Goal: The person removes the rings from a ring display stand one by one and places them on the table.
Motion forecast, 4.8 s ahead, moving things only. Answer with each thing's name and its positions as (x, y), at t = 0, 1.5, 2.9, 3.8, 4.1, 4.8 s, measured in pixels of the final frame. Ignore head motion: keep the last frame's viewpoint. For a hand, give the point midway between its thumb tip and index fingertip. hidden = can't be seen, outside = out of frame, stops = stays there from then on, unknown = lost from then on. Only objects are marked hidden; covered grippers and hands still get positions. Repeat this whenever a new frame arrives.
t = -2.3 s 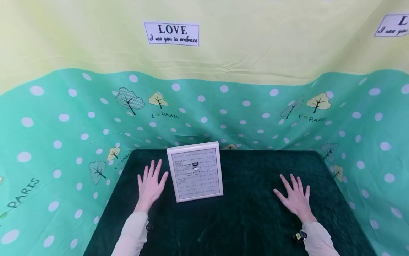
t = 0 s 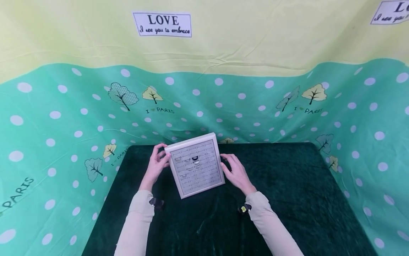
gold ring: (179, 163) (179, 163) (179, 163) (190, 158) (198, 159) (211, 159)
right hand: (219, 160) (179, 161) (175, 163) (187, 158) (195, 159) (209, 160)

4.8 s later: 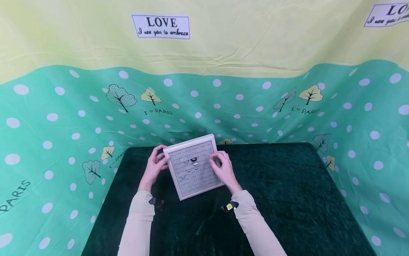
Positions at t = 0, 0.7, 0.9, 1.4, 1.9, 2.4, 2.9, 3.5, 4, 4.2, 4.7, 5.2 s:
gold ring: (210, 159) (228, 163) (232, 165) (241, 169) (247, 171) stops
right hand: (208, 160) (225, 164) (230, 166) (239, 170) (244, 172) (245, 174) (245, 173) (246, 170) (241, 165) (236, 161) (219, 161) (204, 161)

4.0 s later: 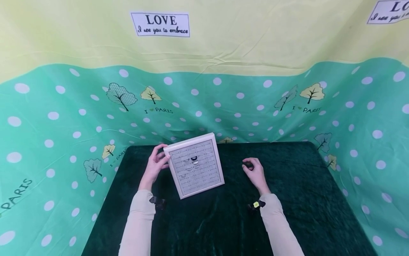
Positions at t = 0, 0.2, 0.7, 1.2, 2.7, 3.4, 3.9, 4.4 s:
right hand: (241, 164) (236, 161) (219, 160) (204, 160) (184, 163) (183, 164) (185, 165) (188, 163)

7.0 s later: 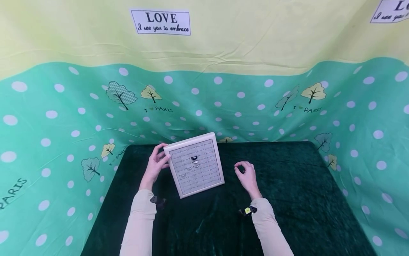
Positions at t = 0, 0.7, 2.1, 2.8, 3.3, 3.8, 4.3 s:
thin silver ring: (235, 167) (247, 170) (255, 171) stops
right hand: (233, 168) (246, 170) (255, 172) (244, 164) (227, 160) (212, 159) (200, 159)

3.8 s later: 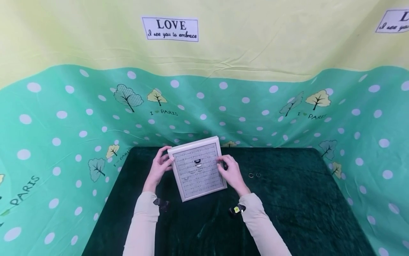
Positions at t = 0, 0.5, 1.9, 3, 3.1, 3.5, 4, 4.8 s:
black ring: (197, 161) (197, 161) (197, 162) (199, 161) (201, 161) (207, 162) (220, 162) (242, 169)
right hand: (215, 163) (204, 162) (195, 164) (198, 165) (198, 165) (205, 165) (218, 165) (239, 170)

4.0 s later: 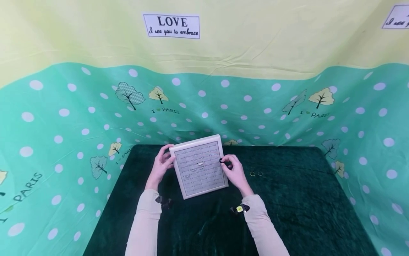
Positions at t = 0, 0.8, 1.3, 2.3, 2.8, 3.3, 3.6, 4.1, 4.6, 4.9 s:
black ring: (222, 161) (243, 167) (253, 175) (268, 176) stops
right hand: (220, 164) (240, 168) (252, 177) (267, 177) (267, 176) (267, 176) (262, 174) (253, 171) (242, 166) (233, 164)

